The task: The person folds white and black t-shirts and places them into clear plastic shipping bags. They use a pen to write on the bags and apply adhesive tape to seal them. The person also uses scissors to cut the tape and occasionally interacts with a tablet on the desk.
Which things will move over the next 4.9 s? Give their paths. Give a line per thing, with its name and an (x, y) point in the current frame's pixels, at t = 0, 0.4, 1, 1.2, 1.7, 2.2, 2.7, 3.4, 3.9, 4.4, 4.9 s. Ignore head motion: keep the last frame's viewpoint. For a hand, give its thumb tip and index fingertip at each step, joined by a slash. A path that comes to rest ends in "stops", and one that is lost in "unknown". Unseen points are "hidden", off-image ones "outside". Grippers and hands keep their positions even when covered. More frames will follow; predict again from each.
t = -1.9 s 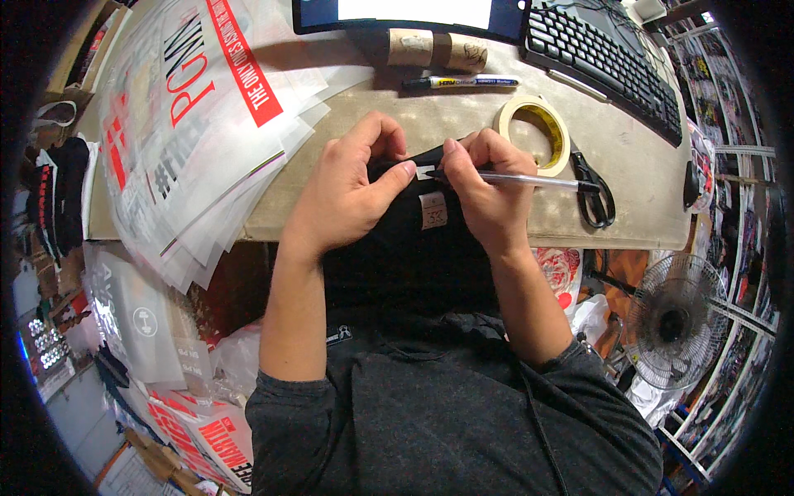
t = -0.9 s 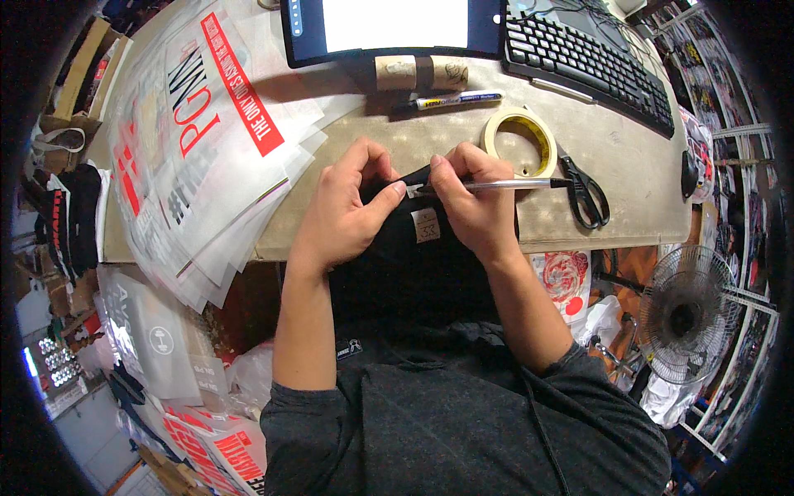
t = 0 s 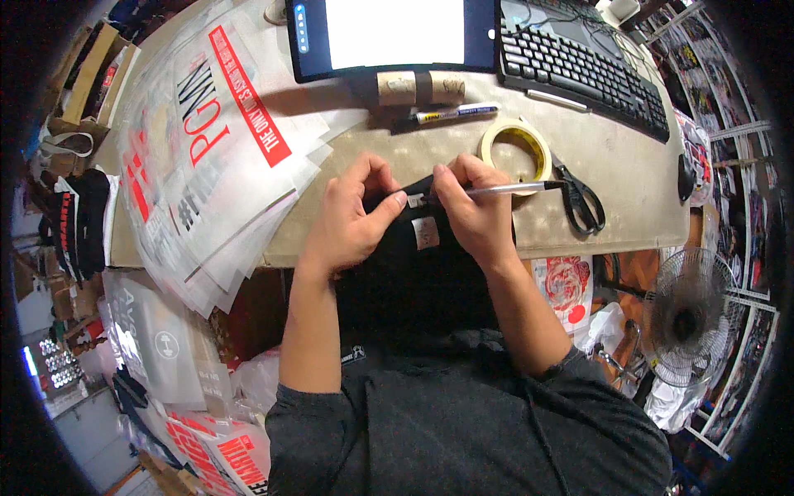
plain black folded t-shirt: (412, 263) (410, 261) (413, 260) (417, 263) (381, 263) outside (212, 465) (206, 461) stops
clear ballpoint pen: (494, 190) (501, 185) (503, 185) (488, 211) (524, 310) (476, 242) (449, 207) (453, 228) (441, 228) (427, 229) (367, 176)
left hand: (401, 198)/(388, 185) (400, 196)/(386, 185) (399, 199)/(385, 189) (399, 203)/(387, 194) (372, 306)/(324, 268) unknown
right hand: (436, 169)/(452, 191) (439, 164)/(455, 190) (445, 163)/(458, 189) (441, 175)/(449, 169) (482, 260)/(429, 200) (430, 140)/(417, 144) (397, 171)/(394, 170) (400, 191)/(394, 190) (392, 195)/(393, 191) (396, 199)/(394, 177) (400, 190)/(405, 154)

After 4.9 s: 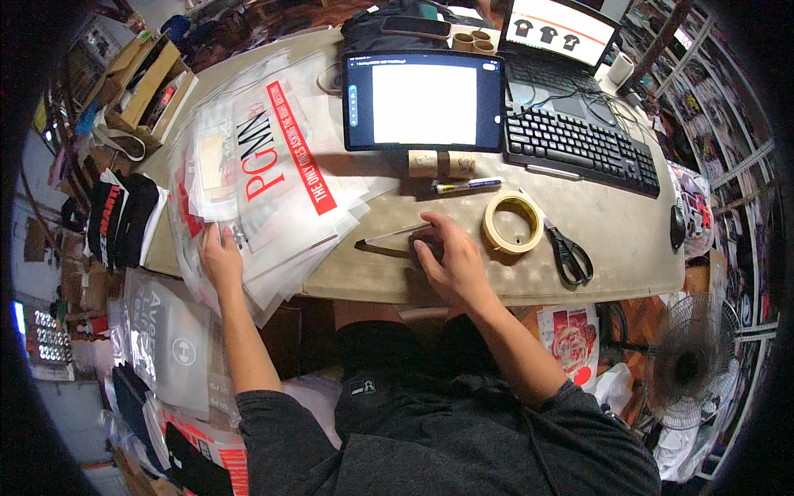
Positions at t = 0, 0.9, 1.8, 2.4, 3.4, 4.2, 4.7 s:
stack of translucent printed sheets: (261, 180) (256, 181) (280, 154) (244, 165) (247, 162) (288, 155) (277, 157)
left hand: (227, 228)/(218, 224) (225, 229)/(215, 220) (242, 220)/(206, 229) (247, 186)/(242, 166) (250, 194)/(239, 170) (229, 226)/(211, 215) (262, 168)/(248, 146)
right hand: (421, 245)/(427, 217) (420, 242)/(426, 215) (429, 235)/(433, 211) stops

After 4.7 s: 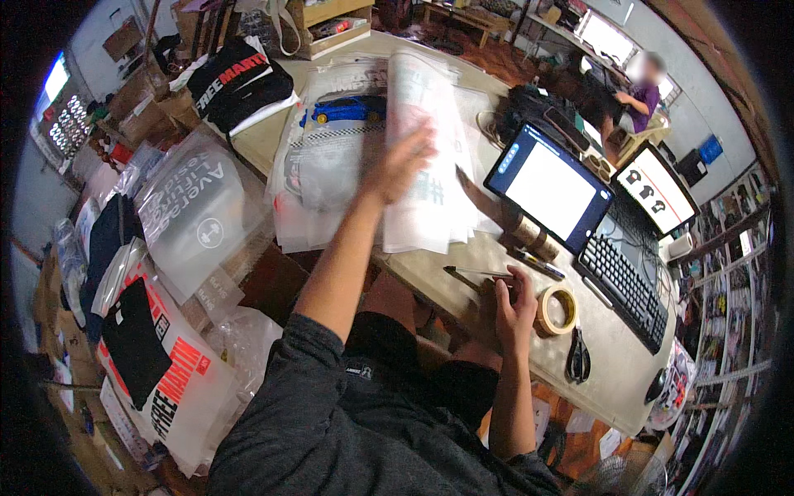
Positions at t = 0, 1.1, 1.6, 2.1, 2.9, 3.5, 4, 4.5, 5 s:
clear ballpoint pen: (480, 273) (477, 272) (477, 271) (475, 272) (477, 272) (475, 276) (479, 276) (489, 275) (499, 270)
stack of translucent printed sheets: (422, 149) (406, 154) (390, 160) (382, 163) (443, 155) (406, 174) stops
translucent NEPO BABY print sheet: hidden hidden hidden hidden (356, 157) (344, 152) (359, 122) (175, 156) (141, 354)
left hand: (422, 149)/(415, 124) (381, 170)/(388, 154) (418, 204)/(390, 171) (316, 151)/(312, 143) (482, 210)/(464, 194) (330, 180)/(306, 166) (353, 100)/(358, 72) (103, 142)/(105, 113) (122, 400)/(109, 388)
right hand: (500, 282)/(509, 269) (501, 282)/(510, 269) (500, 280)/(510, 267) (499, 281)/(507, 268) (499, 281)/(508, 269) (500, 281)/(507, 270) (498, 280)/(508, 267) (498, 277)/(505, 264) (509, 269)/(511, 256)

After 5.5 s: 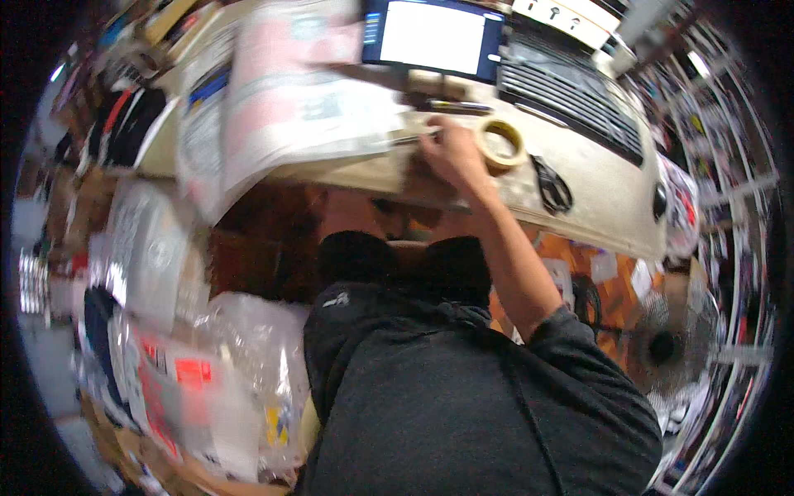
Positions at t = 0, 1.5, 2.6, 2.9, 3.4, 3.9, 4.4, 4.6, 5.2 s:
stack of translucent printed sheets: (298, 99) (298, 99) (298, 99) (298, 99) (298, 99) (298, 99) (319, 86) (321, 76) (182, 24)
translucent NEPO BABY print sheet: (192, 403) hidden (169, 378) stops
black FREEMARTIN t-shirt: (118, 124) (118, 124) (118, 124) (119, 121) (83, 141) (309, 150) (510, 231) (514, 237) (509, 232)
silver stylus: hidden (513, 66) (589, 83) (580, 112) (563, 157) stops
left hand: (154, 442)/(139, 440) (358, 37)/(373, 40) (321, 17)/(321, 11) (135, 104)/(127, 93) (83, 139)/(82, 143) (258, 230)/(275, 198) (275, 89)/(262, 101) (271, 74)/(263, 77) outside
right hand: (425, 138)/(432, 126) (500, 55)/(499, 57) (576, 75)/(570, 72) (575, 138)/(570, 130) (482, 170)/(481, 149) (343, 144)/(330, 122) (514, 213)/(511, 198) (522, 221)/(520, 208) (510, 233)/(507, 220)

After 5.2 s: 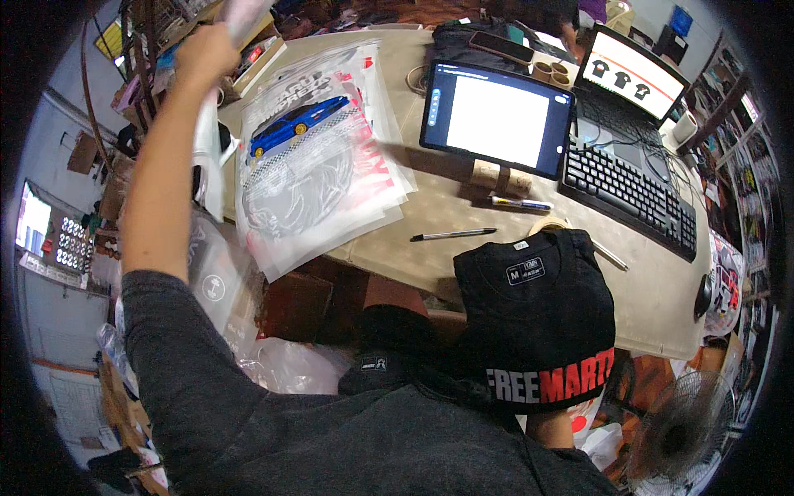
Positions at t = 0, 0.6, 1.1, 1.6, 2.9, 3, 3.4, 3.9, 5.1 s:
stack of translucent printed sheets: (221, 87) (288, 181) stops
black FREEMARTIN t-shirt: (540, 320) (464, 290) (377, 234) (384, 243) (383, 245) (385, 246) (378, 244) stops
masking tape roll: (548, 227) (548, 227) (548, 227) (534, 257) (539, 256) (539, 256) (539, 256) hidden (538, 254)
left hand: (226, 53)/(223, 47) (394, 253)/(364, 201) (327, 196)/(309, 166) (360, 185)/(358, 172) (374, 191)/(363, 170) (370, 189)/(358, 170) (396, 204)/(397, 199) (266, 372)/(266, 370) (296, 354)/(295, 336)
right hand: (539, 325)/(540, 308) (471, 305)/(465, 282) (560, 275)/(555, 261) (536, 281)/(533, 267) (390, 186)/(398, 183) (407, 173)/(413, 170) (419, 196)/(419, 199) (500, 253)/(490, 252) (551, 286)/(550, 273)

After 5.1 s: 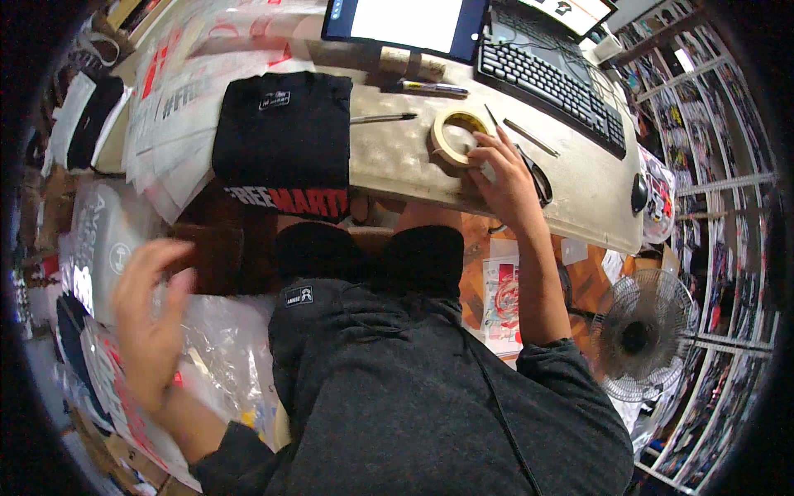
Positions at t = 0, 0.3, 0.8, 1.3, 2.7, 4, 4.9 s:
clear ballpoint pen: (382, 118) (382, 118) (382, 118) (382, 118) (382, 118) (427, 166) (443, 156)
black FREEMARTIN t-shirt: (285, 143) (285, 143) (285, 143) (285, 143) (285, 143) (370, 193) (365, 191)
masking tape roll: (462, 136) (459, 156) (449, 156) (461, 133) (447, 173) (476, 140) (476, 140)
black scissors: (531, 171) (531, 171) (517, 163) (497, 233) (519, 156) stops
small piece of masking tape: hidden hidden hidden hidden (279, 85) (386, 121) (376, 136)
left hand: (201, 281)/(197, 259) (438, 166)/(420, 151) (435, 176)/(417, 173) (415, 125)/(420, 133) (275, 85)/(275, 79) (381, 142)/(373, 125) (366, 128)/(356, 115)
right hand: (481, 171)/(478, 157) (472, 187)/(474, 171) (523, 182)/(531, 171) (482, 275)/(500, 227) (469, 189)/(466, 166) (393, 120)/(397, 104) (385, 123)/(399, 140)

